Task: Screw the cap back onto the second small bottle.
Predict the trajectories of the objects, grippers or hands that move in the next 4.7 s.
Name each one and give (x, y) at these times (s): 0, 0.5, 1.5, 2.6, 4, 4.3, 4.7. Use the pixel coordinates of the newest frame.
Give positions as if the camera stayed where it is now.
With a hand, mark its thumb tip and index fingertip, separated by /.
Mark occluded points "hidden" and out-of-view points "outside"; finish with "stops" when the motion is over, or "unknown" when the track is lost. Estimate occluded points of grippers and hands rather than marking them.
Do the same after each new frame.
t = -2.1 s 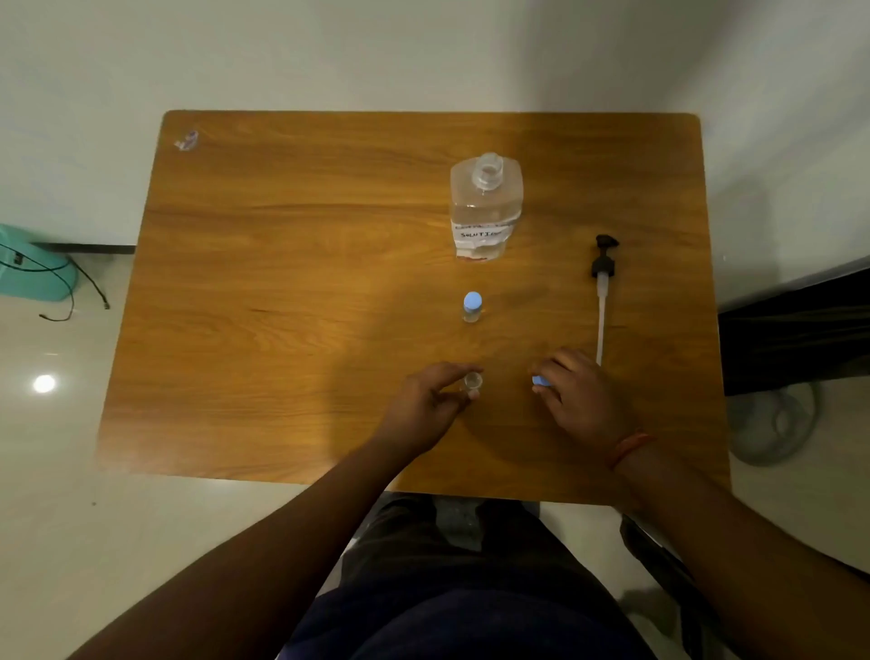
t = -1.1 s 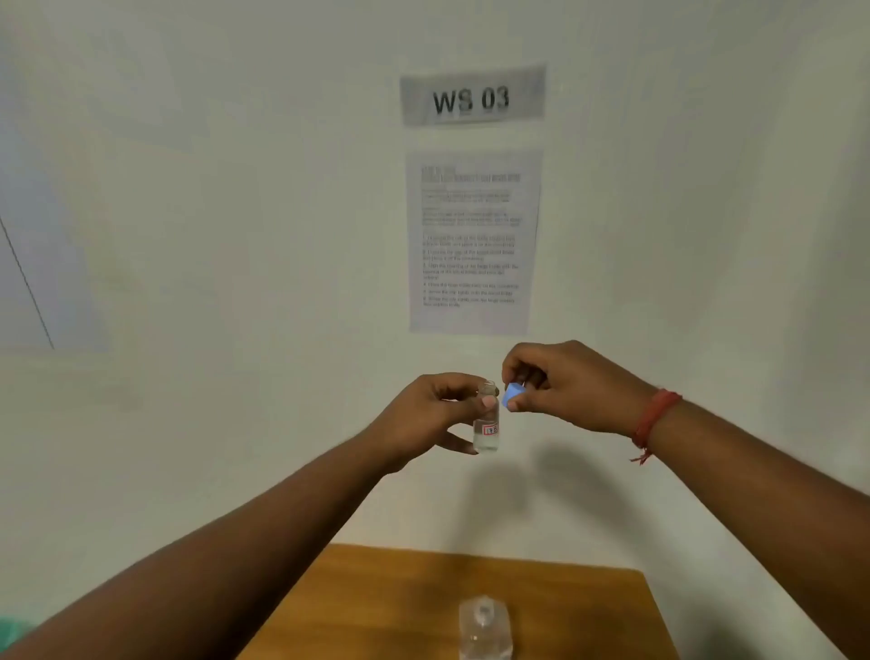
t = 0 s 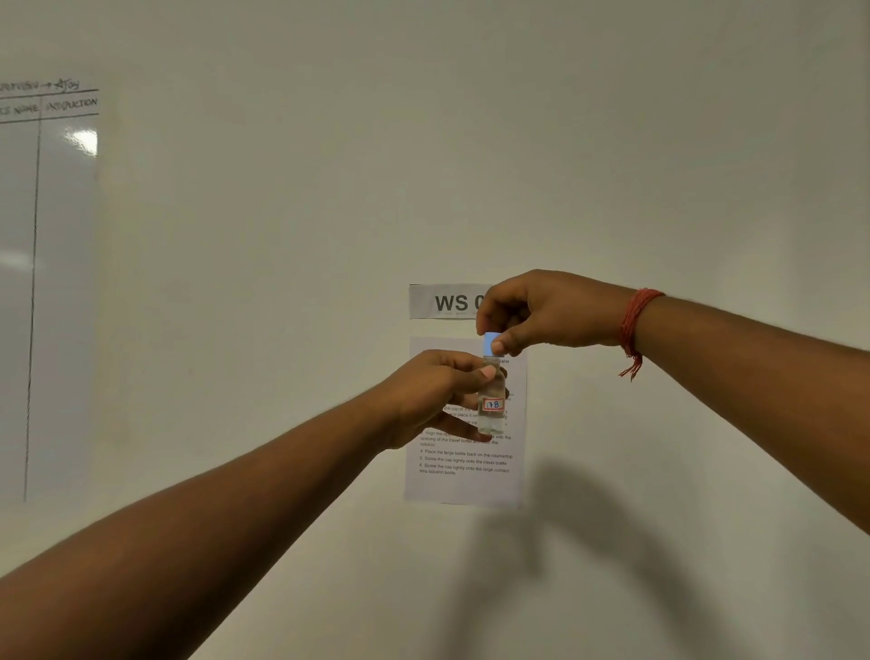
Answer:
small clear bottle: (492, 400) (494, 405) (493, 422) (491, 428) (492, 436) stops
small blue cap: (492, 344) (493, 358) (494, 376) (492, 381) (492, 391) stops
left hand: (489, 374)/(505, 381) (493, 378)/(507, 391) (493, 395)/(508, 405) (491, 400)/(506, 408) (492, 409)/(506, 418) stops
right hand: (490, 347)/(480, 331) (492, 359)/(477, 343) (489, 367)/(478, 362) (499, 368)/(473, 363) (492, 382)/(480, 376) (498, 379)/(471, 367) (489, 386)/(484, 379)

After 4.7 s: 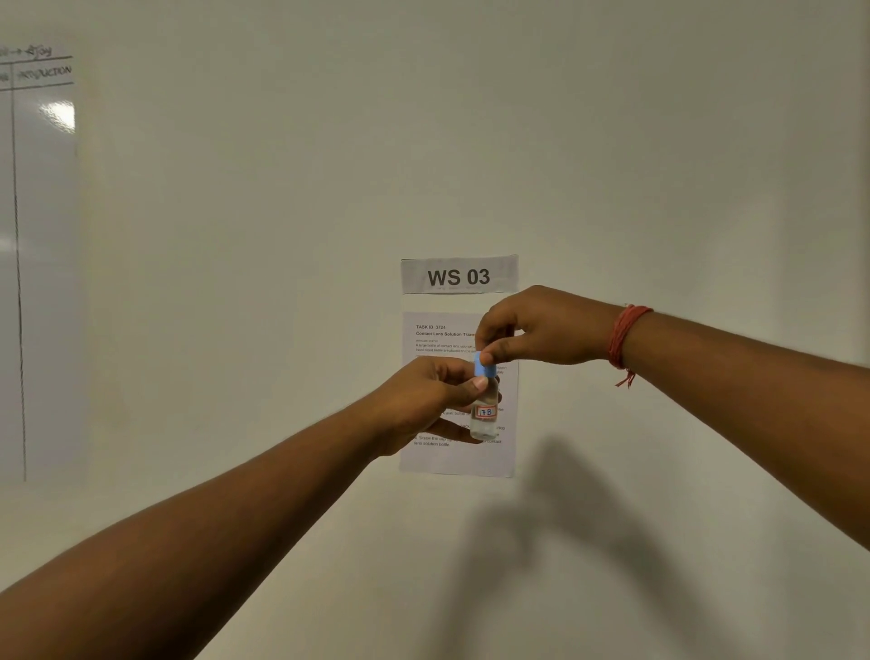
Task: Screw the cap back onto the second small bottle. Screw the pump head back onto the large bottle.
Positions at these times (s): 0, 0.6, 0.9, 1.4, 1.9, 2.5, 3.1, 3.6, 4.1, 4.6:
small clear bottle: (484, 408) (486, 407) (485, 408) (483, 415) (484, 433) (478, 635) outside outside outside outside
small blue cap: (484, 363) (486, 363) (486, 363) (482, 373) (484, 393) (478, 604) outside outside outside outside
left hand: (483, 381)/(497, 388) (484, 380)/(498, 387) (484, 379)/(498, 387) (483, 387)/(495, 395) (485, 409)/(497, 411) (477, 621)/(483, 613) outside outside outside outside
right hand: (480, 355)/(475, 349) (477, 348)/(467, 346) (486, 352)/(467, 352) (477, 361)/(470, 367) (483, 382)/(468, 386) (480, 603)/(468, 590) outside outside outside outside

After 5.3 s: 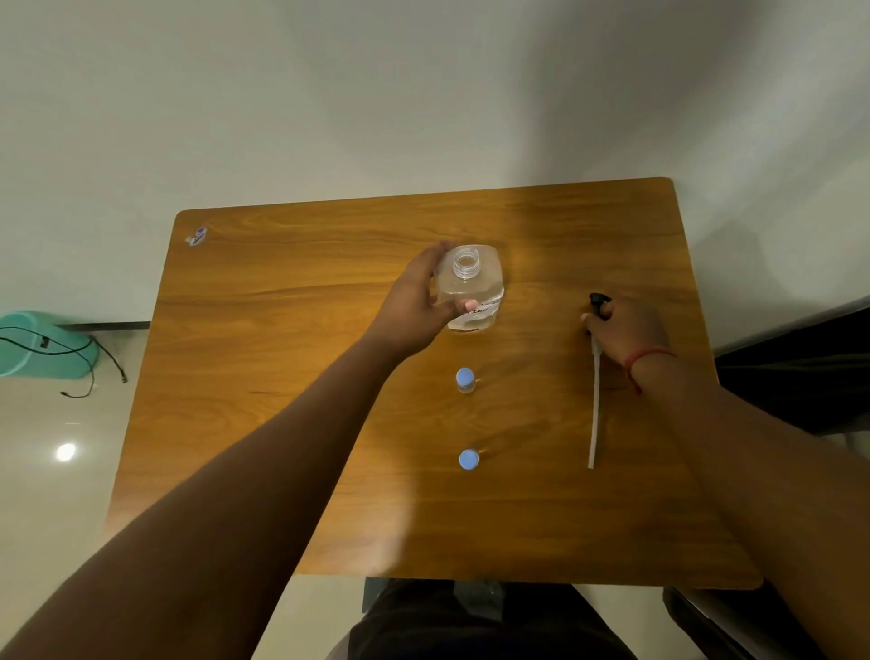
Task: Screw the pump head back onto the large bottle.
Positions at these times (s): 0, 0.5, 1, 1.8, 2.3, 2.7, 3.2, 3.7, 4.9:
large clear labeled solution bottle: (470, 290) (473, 272) outside hidden hidden hidden hidden hidden hidden
black pump head with tube: (598, 314) (630, 187) hidden hidden hidden hidden hidden hidden hidden
left hand: (474, 300)/(454, 245) (473, 262)/(459, 208) outside unknown
right hand: (587, 312)/(597, 332) (613, 174)/(615, 183) unknown

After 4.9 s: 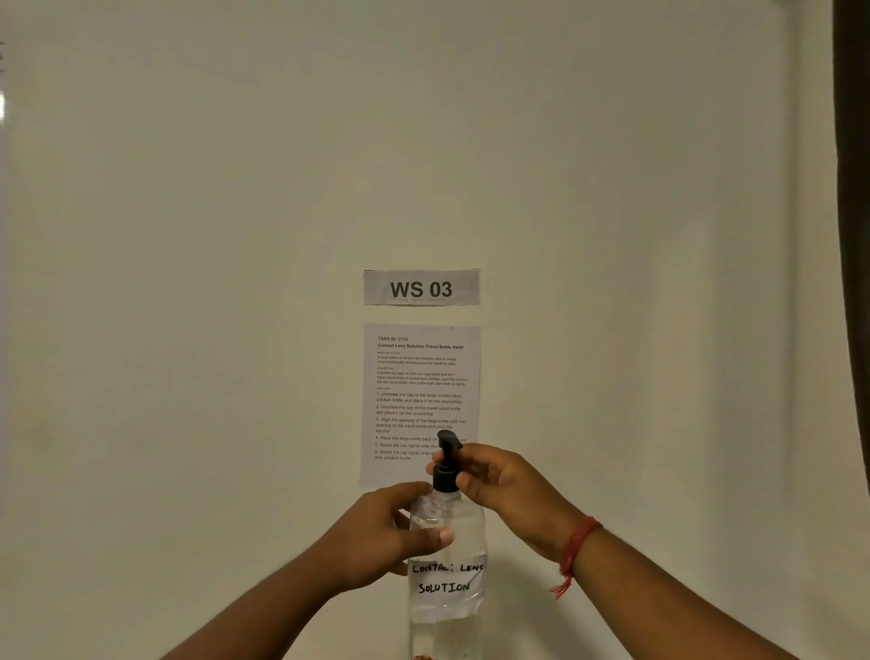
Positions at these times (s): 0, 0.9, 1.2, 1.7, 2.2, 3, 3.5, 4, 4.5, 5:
large clear labeled solution bottle: (447, 582) (448, 584) (448, 588) (449, 594) (449, 590) (449, 587) (449, 594) (452, 600) stops
black pump head with tube: (447, 478) (448, 477) (447, 481) (447, 485) (447, 483) (446, 483) (446, 489) (450, 494) stops
left hand: (453, 531)/(445, 495) (454, 531)/(445, 491) (453, 535)/(446, 494) (454, 543)/(445, 502) (453, 536)/(446, 496) (450, 534)/(445, 495) (453, 542)/(444, 500) (456, 547)/(448, 505) stops
right hand: (459, 477)/(441, 455) (457, 472)/(445, 445) (452, 476)/(441, 454) (449, 480)/(440, 460) (453, 476)/(440, 456) (457, 477)/(440, 455) (456, 484)/(443, 460) (458, 489)/(444, 462) (462, 488)/(445, 472) (456, 488)/(444, 471)

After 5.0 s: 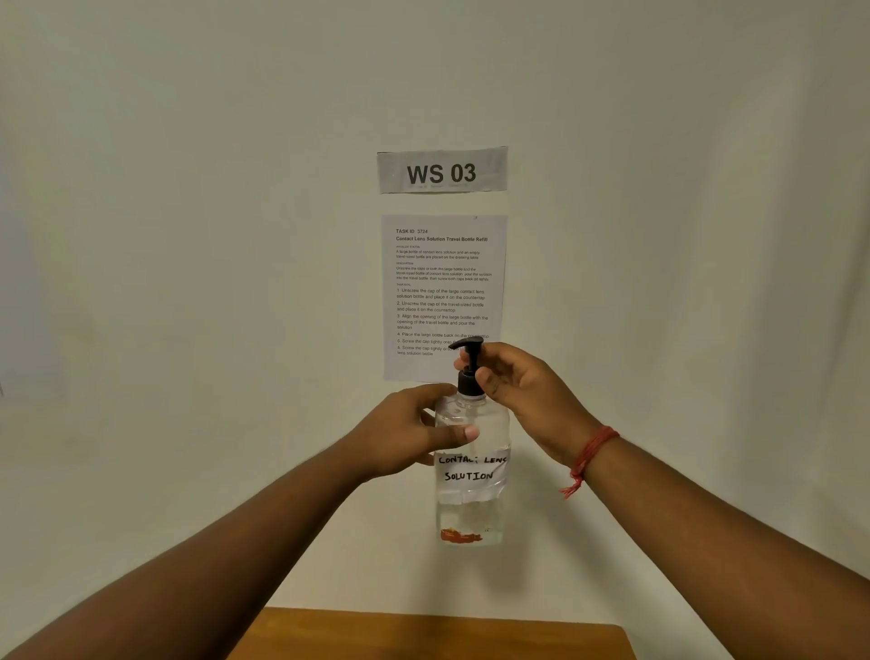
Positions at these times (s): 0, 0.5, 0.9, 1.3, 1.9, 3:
large clear labeled solution bottle: (472, 471) (469, 468) (464, 484) (460, 528) (451, 650) outside
black pump head with tube: (470, 382) (465, 384) (464, 403) (459, 454) (452, 608) outside
left hand: (476, 427)/(468, 394) (471, 428)/(461, 394) (472, 446)/(463, 415) (467, 495)/(459, 463) (457, 656)/(456, 609) outside
right hand: (476, 370)/(463, 356) (466, 378)/(457, 364) (459, 399)/(456, 387) (456, 451)/(452, 435) (448, 613)/(447, 588) outside/(445, 654)

